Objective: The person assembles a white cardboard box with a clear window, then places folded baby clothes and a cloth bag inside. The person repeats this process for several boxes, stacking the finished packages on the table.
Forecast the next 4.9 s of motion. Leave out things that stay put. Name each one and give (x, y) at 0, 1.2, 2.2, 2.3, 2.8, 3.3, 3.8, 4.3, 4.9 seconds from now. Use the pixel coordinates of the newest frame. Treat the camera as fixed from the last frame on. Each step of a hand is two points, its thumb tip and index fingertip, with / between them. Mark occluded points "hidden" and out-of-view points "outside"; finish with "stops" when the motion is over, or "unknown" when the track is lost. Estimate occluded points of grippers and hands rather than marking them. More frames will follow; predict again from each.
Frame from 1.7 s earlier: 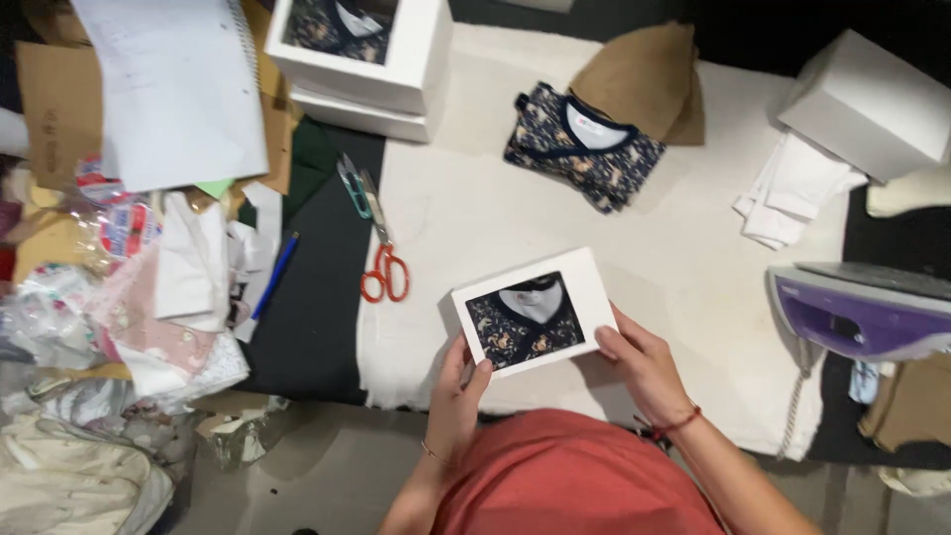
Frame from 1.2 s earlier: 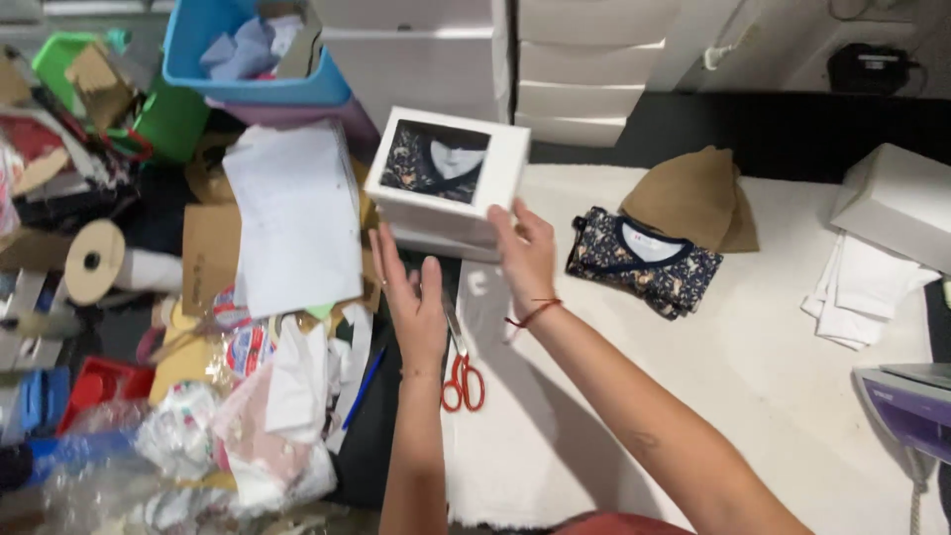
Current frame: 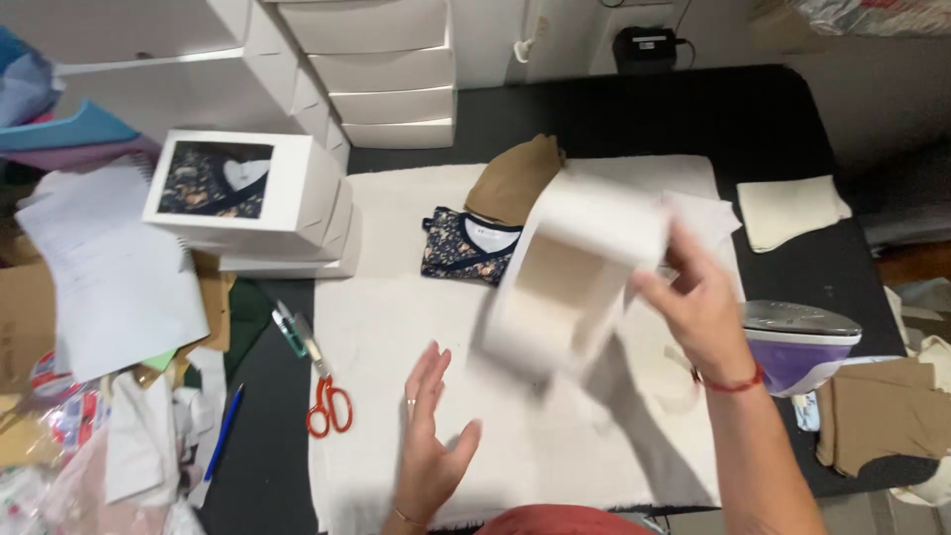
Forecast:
white cardboard box with window lid: (572, 282) (531, 413) (537, 479) (530, 480) (536, 474) (521, 383) (518, 384) (519, 393) (484, 365)
folded brown baby pants: (884, 410) (884, 410) (884, 410) (884, 410) (884, 410) (884, 410) (878, 403) (883, 400) (700, 424)
left hand: (473, 426)/(452, 360) (533, 464)/(480, 413) (466, 508)/(502, 425) (440, 493)/(506, 420) (440, 412)/(501, 390) (503, 445)/(473, 399) (499, 439)/(461, 406) (504, 457)/(460, 409) (437, 381)/(449, 395)
right hand: (633, 264)/(660, 202) (550, 426)/(587, 344) (615, 509)/(587, 365) (616, 510)/(586, 364) (615, 472)/(572, 436) (676, 460)/(679, 417) (830, 432)/(852, 420) (847, 430)/(855, 426) (809, 447)/(807, 435)

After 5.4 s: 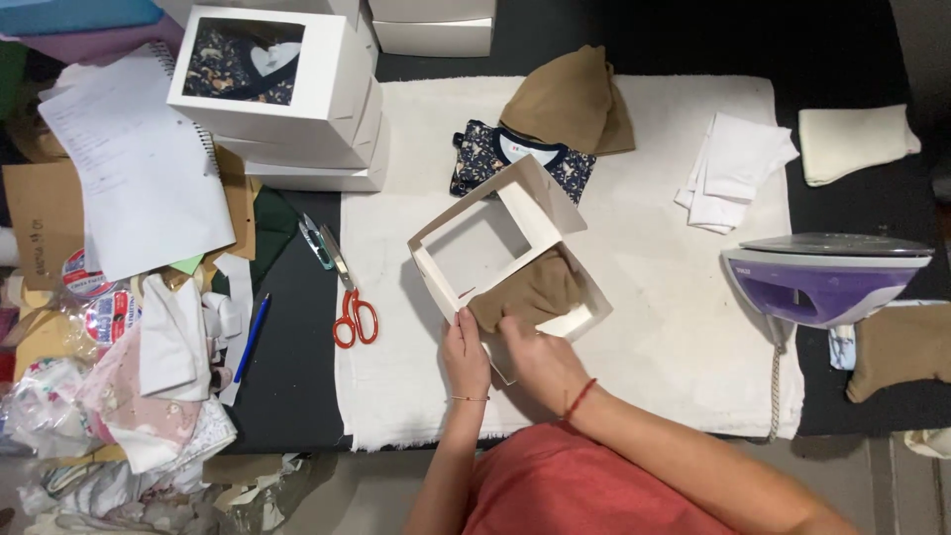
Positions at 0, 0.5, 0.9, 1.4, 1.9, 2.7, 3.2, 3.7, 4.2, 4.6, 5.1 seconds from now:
white cardboard box with window lid: (510, 270) (505, 268) (472, 284) (472, 273) stops
folded brown baby pants: (528, 293) (523, 298) (487, 302) (487, 302) (487, 302) hidden hidden hidden hidden hidden hidden
brown knotted baby hat: (560, 101) (560, 101) (560, 101) (636, 93) (527, 348) (494, 311) (492, 316) (487, 313) hidden hidden hidden
folded navy floral baby top: (523, 160) (523, 160) (523, 160) (523, 160) (523, 160) (523, 160) (517, 163) (685, 184) (494, 320) (496, 315) (503, 315)
left hand: (462, 311)/(469, 307) (460, 312)/(469, 308) (425, 311)/(439, 293) (413, 353)/(387, 339) (484, 367)/(453, 321) (460, 354)/(468, 337) (559, 361)/(535, 305) (445, 354)/(449, 340) (448, 344)/(444, 375) (464, 335)/(424, 302) (475, 351)/(455, 313)
right hand: (518, 347)/(509, 338) (506, 358)/(508, 350) (619, 127)/(618, 162) (664, 97)/(688, 102) (591, 343)/(572, 319) (540, 291)/(525, 270) (553, 171)/(580, 172) (736, 215)/(719, 144) (549, 308)/(537, 292) (551, 310)/(552, 294) (566, 318)/(555, 297)

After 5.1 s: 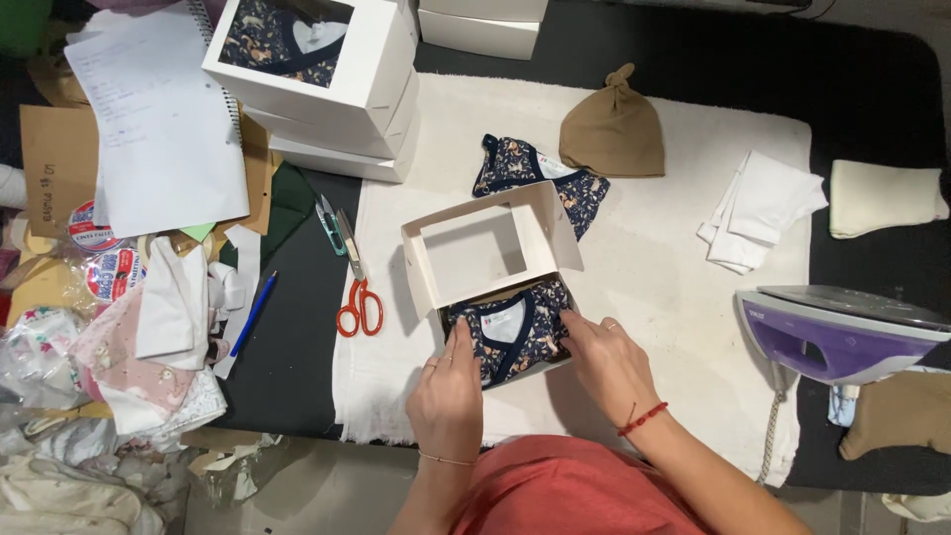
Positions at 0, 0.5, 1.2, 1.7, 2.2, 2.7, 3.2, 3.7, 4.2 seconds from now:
white cardboard box with window lid: (493, 285) (493, 285) (493, 285) (484, 288) (511, 343) (496, 321) (262, 3) (283, 4) (283, 4)
folded navy floral baby top: (510, 331) (509, 329) (507, 331) (505, 331) (507, 346) (483, 325) outside outside outside
left hand: (476, 362)/(462, 322) (443, 376)/(449, 326) (477, 369)/(466, 378) (444, 303)/(367, 248) (443, 382)/(473, 367) (448, 372)/(420, 325) (376, 375)/(377, 350) (427, 383)/(409, 339) (451, 374)/(414, 333)
right hand: (572, 341)/(564, 319) (580, 323)/(554, 302) (558, 338)/(566, 344) (547, 255)/(564, 190) (574, 370)/(568, 342) (556, 337)/(561, 320) (362, 68)/(384, 55) (490, 387)/(497, 338) (501, 385)/(502, 341)

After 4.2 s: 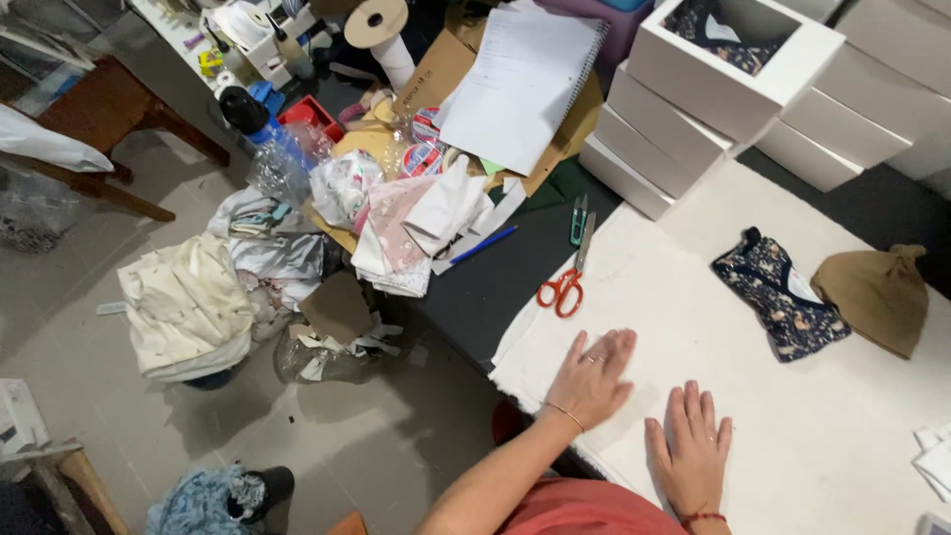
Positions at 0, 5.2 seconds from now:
left hand: (630, 385)/(628, 332) outside
right hand: (650, 428)/(675, 392) (168, 326)/(178, 323)

